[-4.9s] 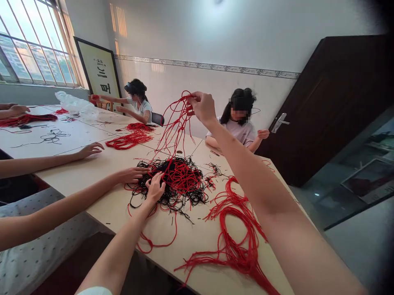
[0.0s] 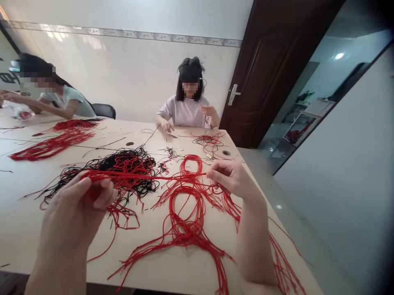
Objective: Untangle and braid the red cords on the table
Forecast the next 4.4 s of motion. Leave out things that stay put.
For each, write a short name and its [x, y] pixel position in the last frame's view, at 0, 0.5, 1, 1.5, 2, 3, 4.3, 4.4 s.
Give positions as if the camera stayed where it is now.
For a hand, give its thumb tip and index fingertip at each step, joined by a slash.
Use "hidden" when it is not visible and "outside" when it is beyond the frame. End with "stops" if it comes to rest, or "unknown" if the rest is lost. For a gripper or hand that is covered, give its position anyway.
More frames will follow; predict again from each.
bunch of red cords: [132, 176] [127, 176] [121, 173] [67, 193] [152, 184] [149, 184] [148, 186] [154, 181]
left hand: [96, 184]/[96, 182] [87, 177]/[73, 183] [65, 175]/[56, 179] [47, 173]/[34, 176] [153, 178]/[157, 177] [146, 179]/[143, 179] [147, 176]/[151, 172] [155, 175]/[159, 173]
right hand: [206, 172]/[210, 179] [205, 171]/[207, 174] [238, 148]/[237, 156] [266, 139]/[263, 150] [210, 172]/[212, 178] [206, 178]/[209, 181] [286, 168]/[287, 157] [257, 171]/[257, 165]

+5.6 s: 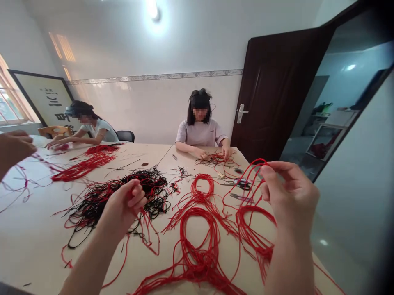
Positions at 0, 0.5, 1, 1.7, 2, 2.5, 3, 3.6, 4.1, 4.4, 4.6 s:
bunch of red cords: [252, 170] [232, 178] [226, 182] [216, 181] [214, 172] [204, 169] [206, 188] [205, 196] [198, 197] [203, 188] [211, 180]
left hand: [138, 181]/[138, 187] [134, 168]/[135, 164] [143, 163]/[143, 159] [197, 186]/[193, 194] [153, 177]/[150, 184] [159, 190]/[155, 162] [200, 193]/[200, 194] [202, 190]/[207, 194] [201, 190]/[204, 195] [193, 194]/[202, 189] [178, 195]/[183, 193]
right hand: [263, 165]/[264, 168] [240, 173]/[242, 174] [230, 177]/[234, 177] [222, 177]/[224, 180] [242, 171]/[245, 176] [233, 175]/[234, 179] [220, 185]/[220, 180] [211, 196]/[210, 195] [197, 205]/[198, 203] [213, 195]/[212, 205] [235, 181]/[232, 197]

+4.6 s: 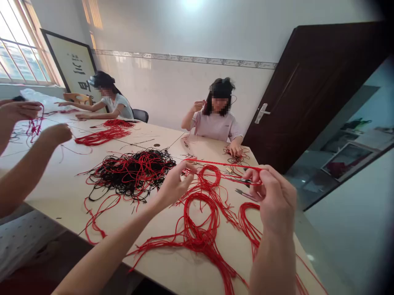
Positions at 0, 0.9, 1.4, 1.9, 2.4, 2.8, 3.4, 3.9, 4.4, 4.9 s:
bunch of red cords: [231, 166] [240, 167] [241, 171] [245, 185] [280, 167] [247, 171] [254, 177] [252, 176] [258, 176] [257, 171]
left hand: [194, 175]/[199, 174] [195, 199]/[204, 197] [182, 195]/[180, 196] [171, 227]/[176, 233] [165, 275]/[183, 273] [235, 197]/[235, 197] [216, 196]/[210, 204] [214, 199]/[207, 200] [212, 196]/[210, 199] [212, 190]/[205, 196]
right hand: [257, 170]/[252, 184] [287, 157]/[286, 162] [293, 158]/[297, 161] [300, 158]/[305, 161] [305, 160]/[304, 165] [268, 169]/[259, 172] [301, 166]/[292, 169] [312, 166]/[304, 168] [319, 167]/[312, 169] [314, 164]/[309, 167]

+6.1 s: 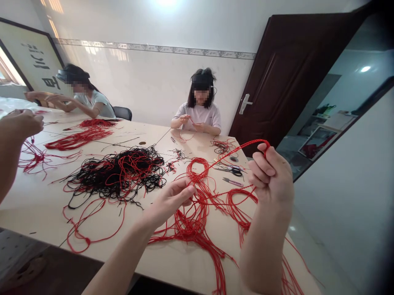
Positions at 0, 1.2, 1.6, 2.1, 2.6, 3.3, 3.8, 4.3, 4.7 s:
bunch of red cords: [231, 156] [231, 157] [221, 191] [164, 265] [117, 232] [90, 256] [73, 286] outside outside
left hand: [194, 186]/[192, 196] [193, 195]/[192, 196] [204, 261]/[202, 280] outside/[133, 272] [111, 225]/[113, 241] [84, 248]/[84, 268] [63, 280]/outside outside [25, 291]/outside
right hand: [268, 147]/[259, 148] [267, 147]/[257, 148] [260, 159]/[247, 165] [205, 239]/[198, 266] [118, 223]/[128, 237] [95, 250]/[104, 256] [112, 197]/[119, 202] [118, 170]/[122, 167] [121, 168]/[125, 165]

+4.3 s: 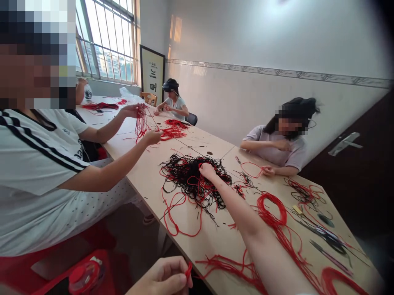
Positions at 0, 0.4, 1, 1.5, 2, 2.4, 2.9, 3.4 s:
bunch of red cords: [188, 272] [185, 260] [179, 250] [170, 215] [198, 199] [200, 200] [209, 201] [227, 221]
single red cord: hidden [202, 174] [201, 169] [208, 161] [225, 194] [259, 193] [278, 201] [241, 213]
left hand: [191, 273]/[188, 286] [186, 255]/[184, 271] [180, 247]/[178, 262] [179, 213]/[174, 215] [217, 200]/[203, 197] [217, 200]/[205, 196] [221, 202]/[215, 198] [229, 210]/[236, 214]
right hand: [198, 170]/[200, 168] [201, 170]/[203, 168] [201, 160]/[203, 160] [211, 154]/[211, 157] [236, 189]/[236, 196] [315, 195]/[306, 199] [348, 203]/[331, 182] [242, 215]/[233, 214]

